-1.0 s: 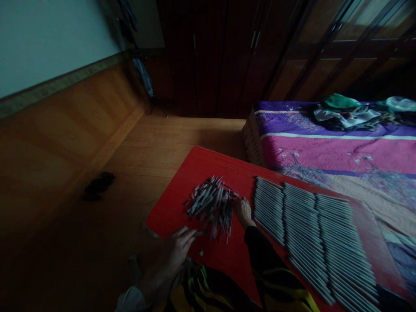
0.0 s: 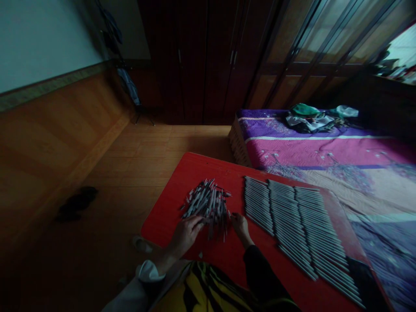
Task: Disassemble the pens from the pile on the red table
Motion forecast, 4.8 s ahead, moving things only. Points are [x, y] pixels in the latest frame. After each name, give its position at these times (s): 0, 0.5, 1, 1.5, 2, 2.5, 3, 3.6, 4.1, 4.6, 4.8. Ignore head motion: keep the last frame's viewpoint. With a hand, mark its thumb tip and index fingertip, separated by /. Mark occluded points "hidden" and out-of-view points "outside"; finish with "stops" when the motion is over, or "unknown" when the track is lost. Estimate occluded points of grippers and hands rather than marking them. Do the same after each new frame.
grey pen: [203, 220] [212, 214] [226, 202] [228, 209] [229, 211] [228, 211] [229, 212] [255, 229] [261, 233] stops
thin pen refill with black tip: [229, 215] [237, 221] [236, 212] hidden hidden hidden hidden hidden hidden hidden hidden
left hand: [201, 223]/[207, 219] [215, 214]/[217, 214] [225, 197]/[226, 196] [228, 207]/[226, 204] [229, 208]/[228, 207] [229, 209]/[228, 208] [230, 210]/[228, 207] [226, 207]/[223, 199] [213, 199]/[214, 194] [213, 204]/[212, 203] [216, 207]/[214, 203]
right hand: [232, 216]/[232, 215] [239, 217]/[237, 219] [237, 215]/[234, 212] [236, 221]/[233, 216] [237, 222]/[235, 217] [237, 223]/[234, 218] [236, 222]/[233, 217] [266, 238]/[263, 233] [244, 229]/[244, 226] [223, 219]/[225, 217] [225, 219]/[225, 216]

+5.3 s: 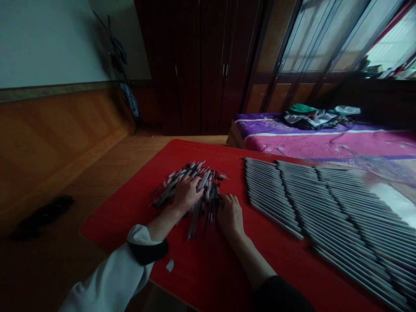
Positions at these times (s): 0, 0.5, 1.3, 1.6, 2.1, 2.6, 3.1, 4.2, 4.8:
grey pen: [203, 180] [204, 180] [202, 180] [201, 180] [204, 173] [194, 170] [193, 173] [209, 184] [204, 189]
thin pen refill with black tip: hidden hidden hidden hidden hidden [214, 201] [213, 202] [224, 202] [220, 194]
left hand: [202, 188]/[203, 181] [202, 188]/[202, 185] [203, 189]/[200, 185] [200, 187]/[200, 187] [199, 181]/[204, 176] [199, 175]/[200, 171] [201, 178]/[202, 174] [217, 194]/[217, 191] [214, 191]/[215, 189]
right hand: [223, 203]/[215, 197] [215, 202]/[211, 197] [214, 202]/[216, 203] [215, 203]/[216, 206] [216, 205]/[218, 210] [215, 201]/[214, 205] [213, 203]/[211, 205] [225, 193]/[224, 193] [222, 194]/[222, 192]

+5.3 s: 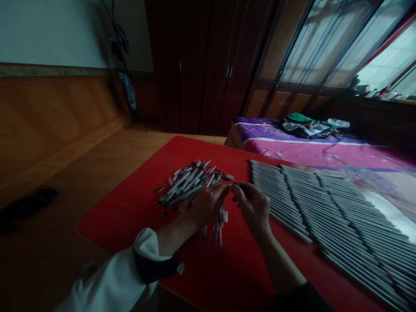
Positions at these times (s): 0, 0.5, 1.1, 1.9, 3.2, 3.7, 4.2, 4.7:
grey pen: [216, 185] [205, 176] [209, 175] [221, 194] [219, 191] [217, 192] [216, 194] [221, 195]
left hand: [228, 192]/[233, 186] [208, 177]/[209, 173] [214, 180]/[215, 177] [231, 198]/[230, 201] [223, 193]/[230, 184] [221, 193]/[227, 185] [217, 194]/[225, 187] [225, 197]/[229, 192]
right hand: [236, 185]/[234, 185] [229, 187]/[227, 185] [231, 188]/[229, 191] [233, 193]/[228, 199] [238, 192]/[233, 189] [236, 193]/[231, 191] [233, 196]/[229, 196] [234, 197]/[231, 199]

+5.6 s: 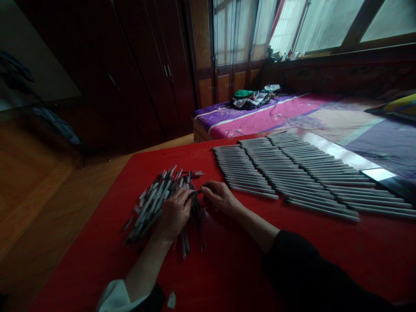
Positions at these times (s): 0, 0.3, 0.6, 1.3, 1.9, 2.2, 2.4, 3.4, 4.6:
grey pen: [190, 195] [191, 197] [191, 198] [191, 197] [190, 197] [191, 196] [192, 197] [169, 190] [178, 192]
left hand: [194, 196]/[197, 193] [194, 197]/[198, 193] [195, 197]/[198, 193] [194, 197]/[198, 193] [194, 196]/[197, 193] [195, 197]/[198, 193] [196, 199]/[200, 194] [160, 181]/[161, 183] [171, 183]/[169, 184]
right hand: [201, 189]/[201, 195] [201, 188]/[204, 198] [201, 188]/[204, 197] [200, 188]/[202, 197] [200, 188]/[201, 196] [200, 189]/[203, 198] [200, 190]/[204, 200] [197, 206]/[203, 208] [195, 202]/[198, 204]

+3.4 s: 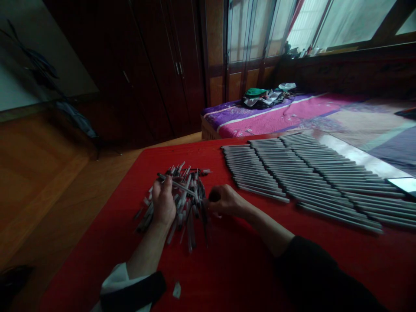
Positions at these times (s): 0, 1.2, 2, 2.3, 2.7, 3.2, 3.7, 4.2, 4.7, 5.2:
grey pen: [178, 185] [186, 188] [189, 189] [187, 190] [218, 168] [268, 202] [270, 199] stops
left hand: [171, 176]/[171, 178] [181, 179]/[179, 180] [183, 180]/[183, 182] [184, 180]/[187, 183] [234, 174]/[229, 171] [266, 201]/[277, 199] [249, 183]/[243, 178] [203, 171]/[205, 170] [192, 177]/[194, 174] [188, 186]/[190, 185]

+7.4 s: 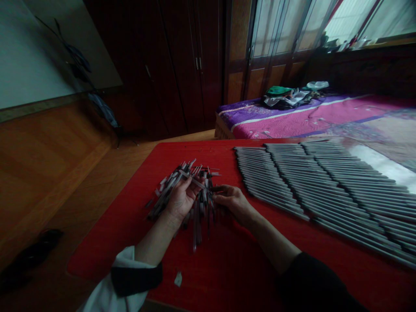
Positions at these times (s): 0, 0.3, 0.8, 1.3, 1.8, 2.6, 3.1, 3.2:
grey pen: [192, 179] [199, 183] [195, 176] [195, 178] [202, 184] stops
thin pen refill with black tip: [213, 192] [213, 187] [235, 172] [228, 190] [220, 187] [219, 188] [222, 188] hidden
left hand: [193, 178]/[195, 176] [198, 180]/[200, 178] [189, 178]/[193, 172] [191, 179]/[193, 176] [201, 182]/[203, 180] stops
right hand: [211, 196]/[209, 191] [212, 192]/[208, 183] [231, 174]/[231, 177] [226, 190]/[225, 192] [221, 190]/[218, 188] [222, 190]/[217, 188] [221, 188]/[220, 192] [220, 188]/[221, 198]

